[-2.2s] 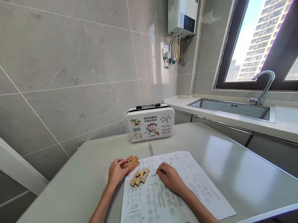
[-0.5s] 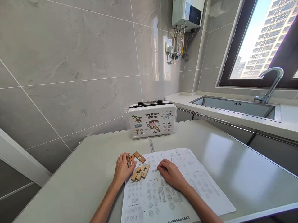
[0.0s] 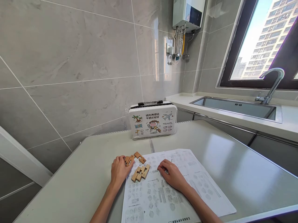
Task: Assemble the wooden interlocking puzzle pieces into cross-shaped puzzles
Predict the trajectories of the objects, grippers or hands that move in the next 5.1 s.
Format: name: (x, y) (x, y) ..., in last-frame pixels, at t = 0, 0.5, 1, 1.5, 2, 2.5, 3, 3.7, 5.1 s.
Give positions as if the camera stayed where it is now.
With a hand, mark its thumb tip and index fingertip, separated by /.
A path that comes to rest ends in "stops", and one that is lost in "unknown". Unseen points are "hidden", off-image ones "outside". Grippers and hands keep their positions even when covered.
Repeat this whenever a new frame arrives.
dark wooden notched piece: (140, 157) (140, 157) (140, 157) (140, 157) (140, 158) (140, 159) (141, 158) (157, 165) (154, 174)
dark wooden slotted piece: (130, 159) (132, 161) (128, 160) hidden hidden hidden hidden hidden (148, 165)
dark wooden notched piece: (126, 160) (127, 161) hidden hidden hidden hidden hidden hidden (145, 180)
left hand: (133, 161)/(126, 158) (133, 161)/(127, 159) (127, 163)/(127, 155) (130, 160)/(130, 154) (138, 163)/(143, 159) (137, 161)/(140, 156) (140, 162)/(143, 155) (151, 170)/(152, 163) (147, 159)/(150, 158)
right hand: (160, 167)/(159, 172) (160, 167)/(159, 172) (159, 167)/(159, 173) (159, 167)/(159, 173) (159, 167)/(159, 173) (159, 167)/(159, 173) (159, 167)/(158, 171) (158, 169)/(156, 163) (153, 175)/(151, 185)

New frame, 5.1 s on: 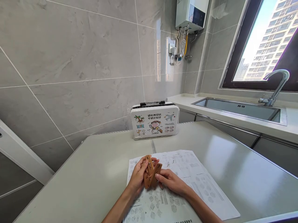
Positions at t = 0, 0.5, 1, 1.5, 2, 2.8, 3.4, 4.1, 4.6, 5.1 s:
dark wooden notched piece: (156, 174) (163, 162) (160, 168) (166, 162) (159, 165) (162, 165) (163, 165) (162, 168) (163, 169) (161, 170)
dark wooden slotted piece: (150, 165) (156, 158) (152, 164) (151, 166) (150, 160) (154, 163) (154, 161) (155, 162) (159, 165) (163, 170)
dark wooden notched piece: (147, 180) (147, 182) (145, 192) (145, 194) hidden hidden hidden hidden hidden hidden
left hand: (149, 159)/(152, 158) (149, 159)/(151, 160) (155, 164)/(152, 173) (151, 160)/(157, 168) (154, 164)/(151, 174) (157, 168)/(158, 158) (156, 168)/(158, 157) (151, 161)/(159, 158) (157, 166)/(160, 162) (161, 170)/(163, 164)
right hand: (156, 175)/(153, 185) (164, 161)/(158, 169) (160, 168)/(157, 177) (166, 158)/(163, 165) (161, 164)/(162, 171) (163, 162)/(161, 162) (165, 162)/(161, 161) (163, 164)/(158, 162) (166, 160)/(164, 166) (165, 160)/(162, 167)

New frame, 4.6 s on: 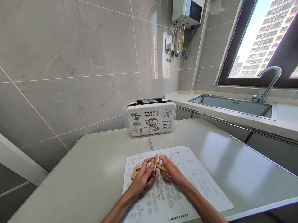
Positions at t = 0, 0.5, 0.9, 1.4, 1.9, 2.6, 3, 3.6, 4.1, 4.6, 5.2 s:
dark wooden notched piece: (160, 167) (157, 168) (157, 168) (153, 167) (155, 160) (157, 158) (157, 157) (158, 157) (157, 158) (149, 168) (150, 182)
dark wooden slotted piece: (156, 163) (159, 168) (162, 170) (156, 167) (158, 161) (160, 159) (161, 159) (161, 158) (159, 160) (155, 166) (157, 176)
dark wooden notched piece: hidden hidden hidden hidden (144, 193) (143, 171) (138, 175) (143, 168) (146, 162) (143, 153) (145, 167)
left hand: (153, 164)/(157, 159) (157, 168)/(160, 161) (162, 172)/(161, 161) (156, 165)/(155, 156) (151, 161)/(154, 160) (141, 158)/(140, 152) (138, 155)/(144, 157) (140, 155)/(144, 156) (140, 155)/(143, 162) (139, 154)/(140, 164) (144, 156)/(145, 161)
right hand: (162, 157)/(161, 164) (162, 157)/(159, 165) (164, 156)/(162, 165) (158, 160)/(156, 164) (161, 158)/(160, 158) (163, 156)/(163, 157) (164, 156)/(164, 157) (164, 155)/(164, 157) (163, 155)/(162, 157) (157, 160)/(158, 167) (155, 166)/(157, 173)

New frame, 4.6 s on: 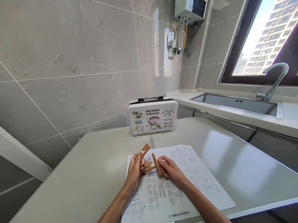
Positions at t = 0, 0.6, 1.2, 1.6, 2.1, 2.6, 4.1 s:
dark wooden notched piece: (151, 166) (152, 179) (149, 177) (146, 175) (148, 167) (150, 168) (165, 149)
dark wooden slotted piece: (156, 164) (159, 174) (155, 171) (154, 171) (153, 162) (156, 164) (165, 149)
dark wooden notched piece: (144, 151) (147, 165) (149, 169) (149, 170) (150, 162) (152, 163) (164, 150)
left hand: (141, 152)/(141, 161) (145, 154)/(146, 159) (149, 156)/(151, 161) (149, 156)/(149, 160) (158, 167)/(151, 153) (159, 174)/(155, 157) (155, 170)/(148, 154)
right hand: (159, 158)/(160, 165) (157, 163)/(158, 170) (156, 166)/(155, 171) (155, 166)/(155, 171) (157, 161)/(155, 165) (158, 159)/(159, 166) (170, 151)/(170, 158)

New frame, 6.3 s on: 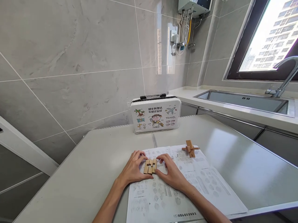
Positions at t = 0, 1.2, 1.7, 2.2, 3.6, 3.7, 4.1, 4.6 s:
light wooden notched piece: (147, 167) (150, 157) (154, 154) (156, 160) (153, 156) (153, 156) (152, 156) (150, 156)
light wooden notched piece: (150, 167) (152, 170) (152, 170) (152, 170) (154, 169) (154, 169) (155, 168) (162, 162)
light wooden notched piece: (155, 166) (160, 158) (160, 156) (157, 162) (150, 155) stops
left hand: (153, 179)/(149, 161) (156, 166)/(152, 150) (151, 154)/(157, 160) (153, 156)/(155, 160) (150, 154)/(151, 161) stops
right hand: (158, 170)/(156, 161) (159, 164)/(160, 153) (159, 163)/(161, 149) (159, 169)/(156, 153) (157, 169)/(157, 154) (156, 171)/(156, 157) (156, 177)/(154, 160) (157, 165)/(159, 160)

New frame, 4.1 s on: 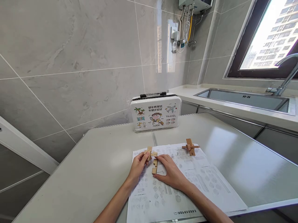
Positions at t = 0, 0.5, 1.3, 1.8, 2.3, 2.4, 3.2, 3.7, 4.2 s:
light wooden notched piece: (152, 154) (150, 154) (155, 159) (154, 161) (155, 164) (155, 164) (157, 163) (171, 148) (180, 147)
light wooden notched piece: (155, 167) (162, 160) (160, 157) (159, 158) (158, 162) (158, 162) (158, 162) (171, 149) (180, 148)
light wooden notched piece: (149, 153) (149, 153) (153, 156) (152, 158) (153, 161) (153, 161) (154, 162) (170, 147) (180, 146)
left hand: (149, 152)/(151, 159) (149, 151)/(151, 159) (153, 155)/(155, 154) (160, 167)/(156, 153) (161, 172)/(159, 156) (161, 172)/(159, 156) (161, 172)/(159, 151) (157, 164)/(155, 152) (157, 164)/(157, 155)
right hand: (156, 175)/(154, 159) (157, 163)/(159, 158) (160, 159)/(160, 155) (160, 160)/(158, 157) (159, 164)/(155, 160) (159, 164)/(155, 160) (160, 157)/(164, 167) (170, 148)/(171, 154) (178, 146)/(177, 150)

